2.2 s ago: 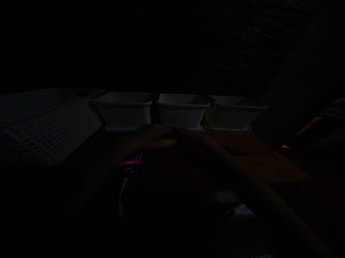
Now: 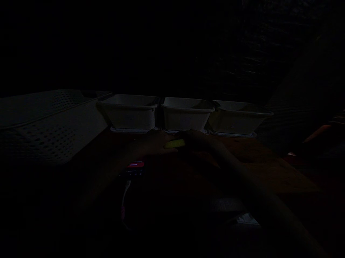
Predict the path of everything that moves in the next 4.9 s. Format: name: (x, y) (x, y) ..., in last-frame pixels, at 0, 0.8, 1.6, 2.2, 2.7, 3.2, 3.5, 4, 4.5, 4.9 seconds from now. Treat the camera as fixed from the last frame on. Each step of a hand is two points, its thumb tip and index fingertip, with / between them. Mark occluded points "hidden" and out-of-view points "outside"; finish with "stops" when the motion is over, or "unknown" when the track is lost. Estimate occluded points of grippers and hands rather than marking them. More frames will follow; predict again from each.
yellow and dark cloth: (175, 144) (174, 144) (174, 143) (174, 143) (178, 137) (177, 135) (176, 134) (175, 138) (174, 140) (174, 142)
left hand: (175, 151)/(177, 140) (167, 146)/(177, 140) (166, 146)/(176, 140) (165, 147)/(177, 139) (174, 145)/(178, 130) (172, 140)/(176, 129) (172, 138)/(175, 125) (178, 137)/(176, 127) (177, 139)/(175, 130) (176, 135)/(176, 130)
right hand: (183, 144)/(177, 139) (183, 143)/(179, 143) (184, 144)/(180, 143) (183, 144)/(180, 142) (184, 142)/(180, 137) (177, 139)/(176, 126) (178, 134)/(179, 126) (178, 134)/(182, 131) (178, 135)/(179, 136) (176, 130)/(182, 137)

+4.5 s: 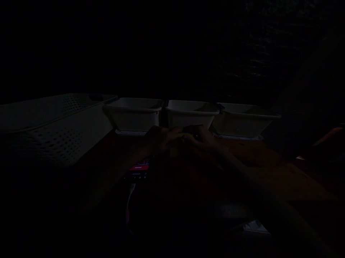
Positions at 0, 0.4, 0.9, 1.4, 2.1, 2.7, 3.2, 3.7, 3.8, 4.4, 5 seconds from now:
yellow and dark cloth: (178, 143) (178, 145) (179, 144) (178, 134) (182, 136) (181, 140) (181, 141) (181, 141) (181, 141) (181, 137) (179, 133)
left hand: (181, 142)/(179, 133) (180, 138)/(180, 133) (176, 133)/(177, 130) (180, 136)/(175, 126) (182, 141)/(183, 130) (173, 140)/(181, 133) (172, 139)/(180, 135) (180, 147)/(182, 135) (181, 148)/(182, 136) (179, 143)/(181, 131) (176, 141)/(178, 127)
right hand: (182, 138)/(183, 139) (181, 133)/(186, 140) (181, 133)/(181, 135) (179, 143)/(181, 137) (180, 142)/(180, 129) (181, 146)/(179, 141) (183, 145)/(180, 143) (183, 146)/(180, 143) (183, 146)/(180, 143) (180, 144)/(178, 134) (182, 140)/(180, 131)

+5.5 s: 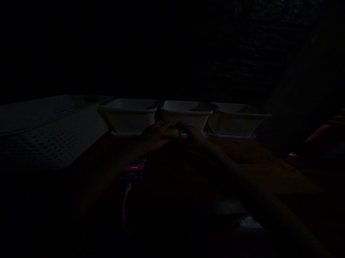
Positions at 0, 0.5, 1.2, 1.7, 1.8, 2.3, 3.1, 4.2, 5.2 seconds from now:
left hand: (170, 139)/(174, 127) (168, 140)/(174, 129) (169, 140)/(174, 129) (169, 137)/(171, 124) (168, 138)/(171, 125) (169, 137)/(174, 130) (174, 140)/(172, 127) (166, 138)/(166, 133) (169, 138)/(170, 131)

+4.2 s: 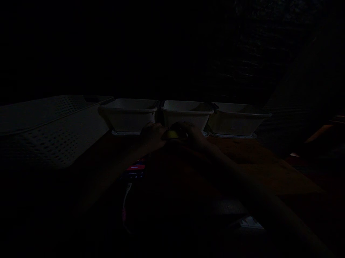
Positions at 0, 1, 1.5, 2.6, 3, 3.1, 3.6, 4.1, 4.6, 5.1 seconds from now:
yellow and dark cloth: (174, 135) (172, 135) (171, 139) stops
left hand: (166, 138)/(166, 133) (169, 137)/(171, 131) (173, 140)/(173, 136) (171, 143)/(174, 137) (172, 144)/(173, 138) (171, 144)/(174, 138) (173, 144)/(175, 136) (172, 141)/(173, 135) (172, 141)/(173, 137) (173, 142)/(172, 138)
right hand: (173, 141)/(173, 129) (177, 139)/(173, 130) (179, 137)/(177, 136) (181, 142)/(176, 141) (182, 142)/(176, 141) (182, 141)/(176, 141) (182, 141)/(177, 140) (184, 139)/(179, 137) (180, 142)/(177, 142) (181, 142)/(177, 143)

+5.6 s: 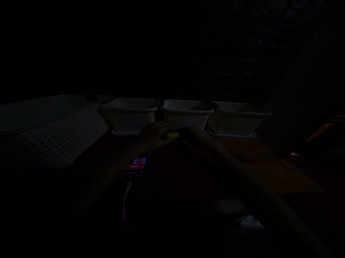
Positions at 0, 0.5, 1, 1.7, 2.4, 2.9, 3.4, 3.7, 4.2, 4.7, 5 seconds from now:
yellow and dark cloth: (174, 135) (174, 136) (175, 138) (175, 130) (174, 133) (177, 129) (173, 135) (172, 137) (173, 136) (176, 134) (180, 126)
left hand: (173, 139)/(174, 130) (173, 137)/(173, 134) (175, 139)/(174, 136) (172, 136)/(171, 125) (167, 137)/(169, 133) (173, 135)/(171, 124) (171, 131)/(171, 126) (174, 133)/(172, 127) (173, 130)/(168, 129) (178, 139)/(174, 130) (175, 133)/(172, 125)
right hand: (182, 136)/(177, 135) (180, 141)/(174, 135) (181, 140)/(179, 139) (179, 135)/(177, 132) (177, 137)/(173, 130) (178, 128)/(178, 127) (176, 131)/(174, 128) (178, 132)/(175, 129) (180, 132)/(176, 128) (176, 141)/(173, 132) (180, 131)/(181, 122)

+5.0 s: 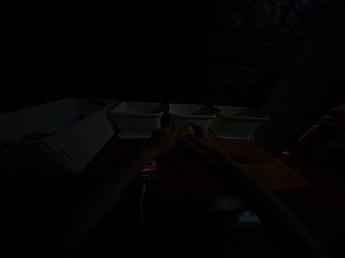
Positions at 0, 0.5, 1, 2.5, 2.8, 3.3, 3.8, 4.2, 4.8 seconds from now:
yellow and dark cloth: (186, 131) (183, 137) (182, 141) (179, 140) (181, 142) (178, 146) (179, 145) (179, 142) (179, 142)
left hand: (182, 138)/(179, 129) (178, 137)/(177, 135) (182, 143)/(179, 137) (178, 145)/(179, 136) (176, 145)/(180, 134) (182, 154)/(182, 140) (181, 153)/(184, 137) (183, 151)/(181, 132) (181, 151)/(182, 133)
right hand: (187, 136)/(186, 127) (182, 140)/(181, 136) (186, 138)/(185, 138) (189, 135)/(188, 135) (185, 144)/(181, 133) (184, 152)/(180, 139) (182, 160)/(179, 135) (182, 153)/(181, 136) unknown

